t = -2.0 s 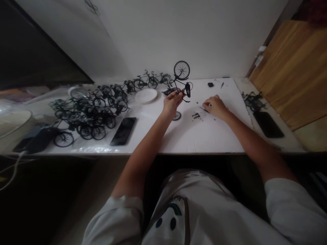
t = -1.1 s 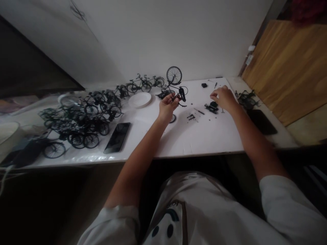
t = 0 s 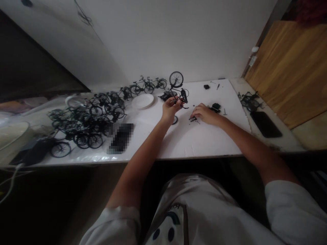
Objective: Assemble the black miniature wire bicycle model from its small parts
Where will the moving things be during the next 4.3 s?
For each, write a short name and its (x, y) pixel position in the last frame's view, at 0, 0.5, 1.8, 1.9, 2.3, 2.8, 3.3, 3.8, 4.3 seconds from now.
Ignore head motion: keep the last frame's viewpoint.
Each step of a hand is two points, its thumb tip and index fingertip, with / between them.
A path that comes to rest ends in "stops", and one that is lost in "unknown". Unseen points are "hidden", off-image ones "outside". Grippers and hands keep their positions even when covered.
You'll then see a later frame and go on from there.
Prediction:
right hand: (194, 115)/(190, 119) (192, 120)/(190, 118) (200, 111)/(196, 111) (200, 111)/(194, 112) (200, 112)/(191, 107) (199, 110)/(193, 103) (198, 109)/(194, 109) (199, 109)/(193, 110) (192, 113)/(186, 116)

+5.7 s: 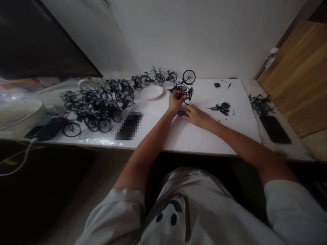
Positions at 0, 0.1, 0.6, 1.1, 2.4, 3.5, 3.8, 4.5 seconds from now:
small black spoked wheel: (182, 113) (183, 110) (184, 112) (186, 113) (189, 113) hidden hidden (187, 116)
right hand: (182, 116)/(183, 116) (184, 112)/(184, 115) (196, 108)/(191, 108) (190, 110)/(187, 110) (189, 112)/(189, 110) unknown

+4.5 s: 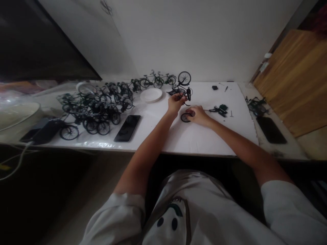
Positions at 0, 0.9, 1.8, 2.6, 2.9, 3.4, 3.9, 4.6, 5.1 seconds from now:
partly assembled black miniature bicycle: (183, 91) (185, 91) (185, 91) (182, 89) (184, 89) (194, 94) (194, 95) (191, 94) (190, 93)
small black spoked wheel: (186, 118) (187, 120) hidden (191, 111) (202, 100) (203, 100) (202, 101) (202, 99) (201, 99)
left hand: (186, 97)/(183, 95) (186, 98)/(184, 95) (187, 98)/(184, 96) (185, 96)/(181, 94) (187, 96)/(183, 94) (196, 101)/(191, 98) (196, 101)/(191, 99) (194, 100)/(189, 98) (193, 99)/(188, 97)

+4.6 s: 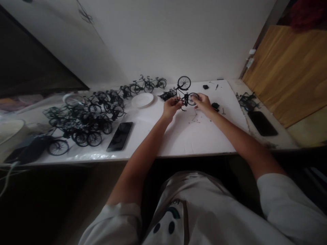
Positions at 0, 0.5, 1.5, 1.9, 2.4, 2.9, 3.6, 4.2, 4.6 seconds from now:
partly assembled black miniature bicycle: (181, 95) (180, 94) (180, 94) (180, 94) (181, 95) (182, 95) (183, 99) (183, 102) (183, 102)
small black spoked wheel: (193, 99) (191, 99) (188, 102) (187, 103) (187, 104) (187, 105) stops
right hand: (189, 96)/(191, 98) (188, 98)/(192, 94) (187, 99)/(189, 97) (186, 101)/(189, 99) (187, 102)/(190, 101) stops

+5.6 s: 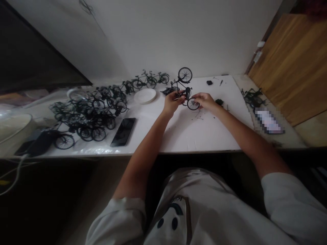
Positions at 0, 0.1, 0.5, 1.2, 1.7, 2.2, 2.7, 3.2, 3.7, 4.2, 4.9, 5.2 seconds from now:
partly assembled black miniature bicycle: (183, 89) (182, 89) (181, 89) (181, 89) (181, 89) (181, 89) (182, 89) (181, 89) (183, 90) (180, 88) (178, 84) (182, 86)
small black spoked wheel: (193, 103) (194, 105) (190, 112) (190, 112) (190, 112) (190, 113) (190, 112) (190, 112) (190, 112) (190, 112) (194, 98) (199, 92)
right hand: (194, 101)/(192, 98) (193, 102)/(191, 100) (191, 109)/(189, 107) (188, 112)/(187, 112) (191, 112)/(189, 113) (193, 112)/(189, 114) (191, 113)/(190, 114) (190, 113)/(190, 113) (191, 114)/(190, 114) (188, 115)/(188, 110) (191, 101)/(194, 99) (194, 90)/(197, 92)

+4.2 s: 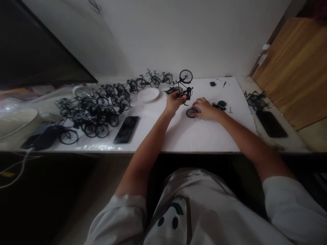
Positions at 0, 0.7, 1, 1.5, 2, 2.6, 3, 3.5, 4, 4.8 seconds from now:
partly assembled black miniature bicycle: (184, 88) (182, 84) (186, 86) (190, 90) stops
small black spoked wheel: (192, 112) (198, 98) (202, 93) (200, 96) (201, 95) (198, 96) (198, 96) (200, 96) (199, 97) (194, 101)
left hand: (188, 95)/(185, 92) (187, 92)/(183, 88) (191, 95)/(187, 91) (194, 98)/(190, 94) (194, 98)/(190, 94) (194, 97)/(190, 94) (194, 98)/(190, 95) (193, 97)/(189, 94) (191, 97)/(187, 94) (191, 99)/(188, 94)
right hand: (191, 115)/(191, 110) (194, 101)/(197, 99) (197, 91)/(200, 92) (198, 91)/(199, 95) (198, 91)/(200, 94) (199, 92)/(199, 95) (196, 95)/(198, 97) (197, 94)/(198, 97) (195, 95)/(197, 97) (193, 100)/(196, 101)

